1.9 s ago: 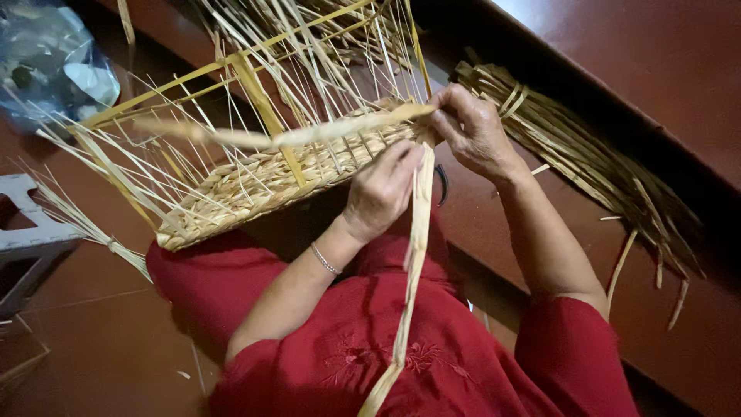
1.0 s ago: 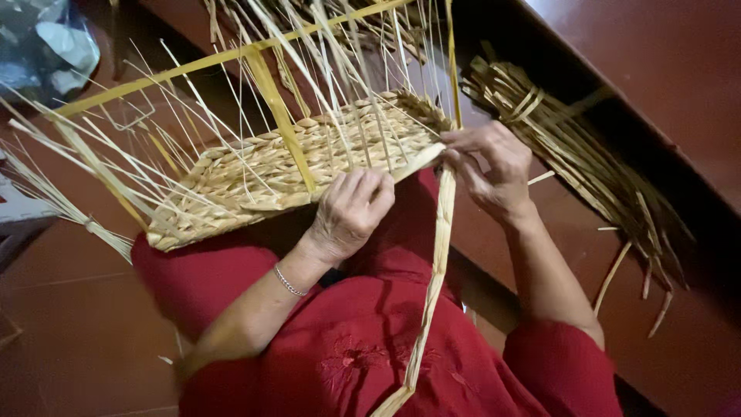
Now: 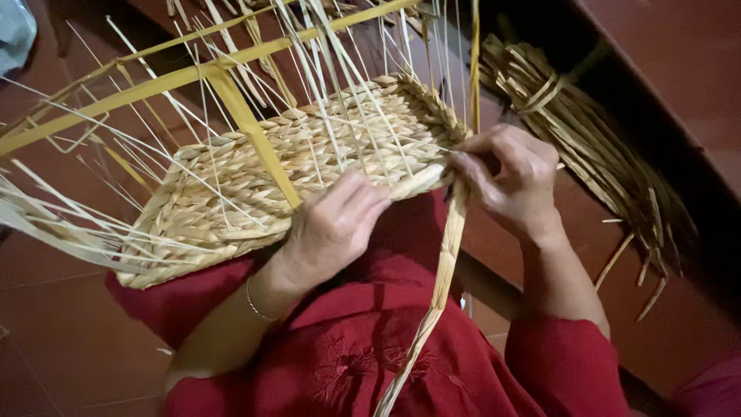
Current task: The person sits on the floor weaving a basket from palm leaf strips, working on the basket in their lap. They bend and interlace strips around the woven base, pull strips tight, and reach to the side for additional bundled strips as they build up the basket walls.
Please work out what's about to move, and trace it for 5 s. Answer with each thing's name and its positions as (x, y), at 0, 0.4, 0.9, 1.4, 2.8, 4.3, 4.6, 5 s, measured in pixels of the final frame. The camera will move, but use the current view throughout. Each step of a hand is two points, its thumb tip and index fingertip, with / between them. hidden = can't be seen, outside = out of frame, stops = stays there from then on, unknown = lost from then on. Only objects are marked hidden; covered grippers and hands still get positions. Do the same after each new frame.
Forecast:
partly woven basket with yellow frame: (284, 156) (272, 164) (281, 170) (285, 172) (275, 156) stops
left hand: (387, 206)/(385, 195) (376, 209)/(367, 204) (357, 194)/(351, 193) (360, 204)/(358, 190) (86, 332)/(55, 342) (440, 216)/(444, 199) (393, 171)/(400, 156) (417, 158)/(410, 139)
right hand: (455, 153)/(464, 149) (437, 157)/(446, 144) (538, 127)/(553, 111) (551, 156)/(566, 141) (452, 139)/(457, 124) (431, 145)/(447, 133) (447, 165)/(435, 146) (444, 158)/(443, 149)

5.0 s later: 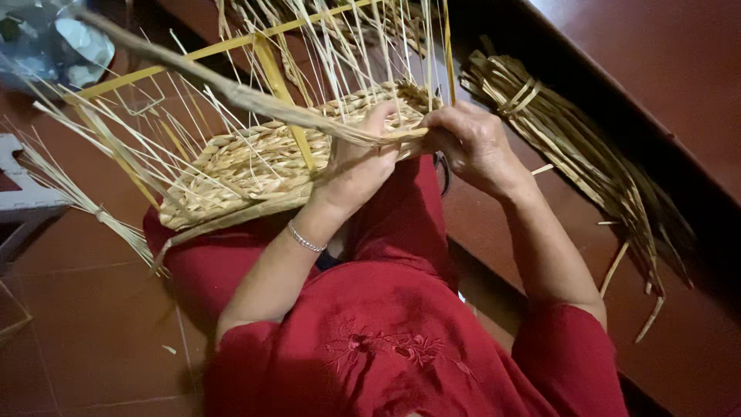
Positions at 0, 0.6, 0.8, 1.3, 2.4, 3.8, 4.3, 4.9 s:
partly woven basket with yellow frame: (289, 130) (290, 131) (289, 128) (291, 130) (295, 126) (301, 120) stops
left hand: (407, 134)/(401, 117) (408, 188)/(408, 168) (378, 172)/(364, 153) (357, 171)/(351, 174) (350, 161)/(351, 147) (355, 167)/(344, 161) (382, 208)/(361, 189) (325, 138)/(336, 130)
right hand: (430, 133)/(428, 125) (414, 134)/(412, 128) (410, 151)/(408, 139) (413, 129)/(420, 130) (412, 149)/(408, 137) (404, 128)/(408, 130) (404, 116)/(401, 101) (408, 166)/(390, 128)

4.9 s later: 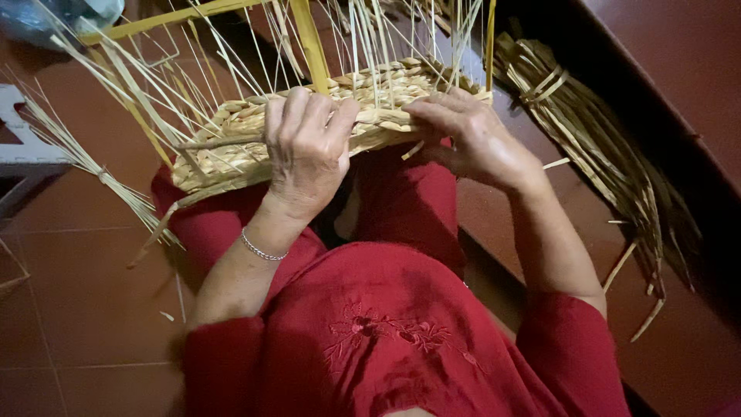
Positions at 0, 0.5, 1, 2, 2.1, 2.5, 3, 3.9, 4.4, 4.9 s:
partly woven basket with yellow frame: (318, 98) (318, 97) (317, 99) (321, 100) (321, 99) (310, 95) (280, 60) (286, 106) (280, 102) (279, 101)
left hand: (339, 115)/(353, 106) (387, 126)/(385, 122) (365, 122)/(381, 123) (347, 164)/(339, 159) (333, 158)/(320, 151) (303, 134)/(294, 124) (249, 111)/(258, 92) (267, 191)/(248, 170) (279, 182)/(257, 163) (279, 182)/(259, 160)
right hand: (423, 150)/(408, 109) (419, 124)/(419, 103) (414, 115)/(417, 108) (402, 104)/(408, 110) (414, 111)/(414, 102) (481, 111)/(489, 94) (410, 99)/(432, 85) (407, 133)/(403, 128) (363, 104)/(346, 109) (333, 130)/(306, 132)

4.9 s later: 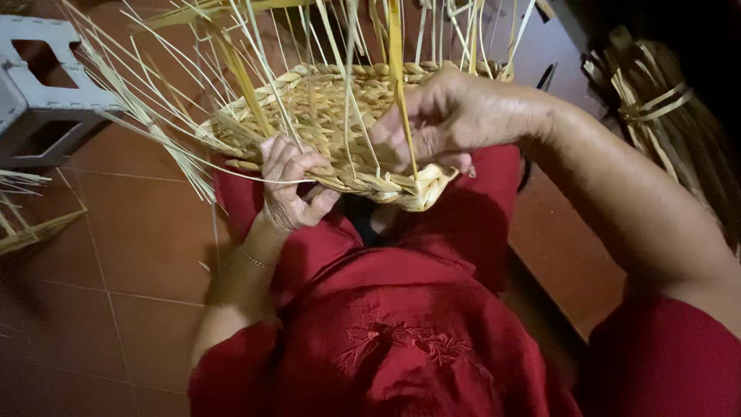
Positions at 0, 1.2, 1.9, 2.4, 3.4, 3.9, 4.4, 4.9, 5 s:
partly woven basket with yellow frame: (353, 104) (357, 97) (360, 98) (362, 99) (337, 82) (334, 97) (316, 101) (347, 66) (356, 64)
left hand: (339, 188)/(322, 161) (337, 181)/(320, 157) (338, 179)/(322, 156) (341, 177)/(323, 155) (344, 168)/(326, 146) (341, 170)/(324, 147) (330, 158)/(327, 141) (271, 124)/(247, 103) (226, 110)/(180, 92)
right hand: (409, 150)/(378, 144) (568, 97)/(562, 91) (469, 183)/(482, 186) (650, 99)/(631, 107) (488, 95)/(477, 60) (443, 94)/(430, 69) (440, 159)/(439, 148) (569, 77)/(577, 61) (579, 77)/(589, 62)

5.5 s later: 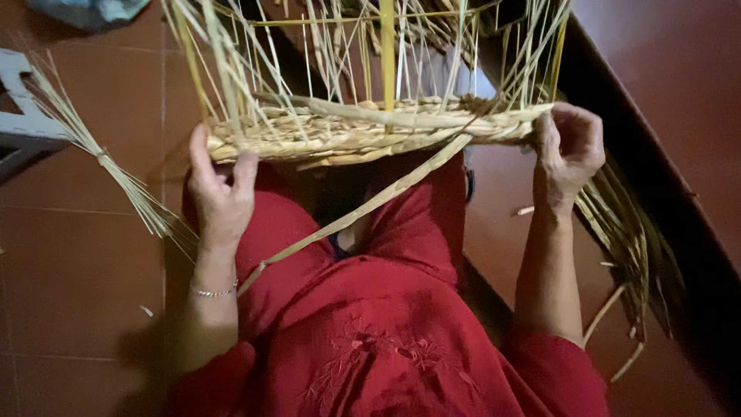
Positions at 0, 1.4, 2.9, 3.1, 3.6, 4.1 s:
left hand: (250, 148)/(205, 120) (384, 163)/(391, 162) (405, 141)/(418, 145) (415, 179)/(422, 168) (377, 157)/(374, 140) (400, 203)/(387, 153)
right hand: (544, 113)/(553, 106) (451, 121)/(456, 120) (440, 130)/(441, 126) (433, 134)/(432, 133) (428, 121)/(434, 115) (419, 141)/(412, 117)

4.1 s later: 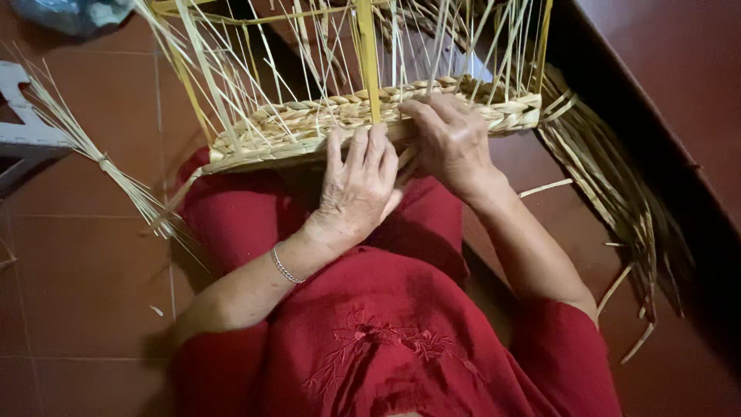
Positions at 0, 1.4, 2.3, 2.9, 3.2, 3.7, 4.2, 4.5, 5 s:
partly woven basket with yellow frame: (370, 95) (372, 94) (373, 98) (365, 79) (361, 75) (357, 73) (355, 75) (361, 79) (355, 63)
left hand: (399, 191)/(382, 142) (403, 163)/(401, 156) (341, 171)/(327, 166) (373, 57)/(368, 34) (370, 10)/(377, 13) outside outside (364, 42)/(351, 3) (358, 24)/(360, 37)
right hand: (415, 128)/(405, 103) (403, 122)/(404, 116) (398, 112)/(419, 84) (378, 124)/(379, 114) (368, 119)/(376, 116) (366, 110)/(372, 112) (364, 113)/(371, 113) (366, 116)/(373, 117) (362, 103)/(369, 100)

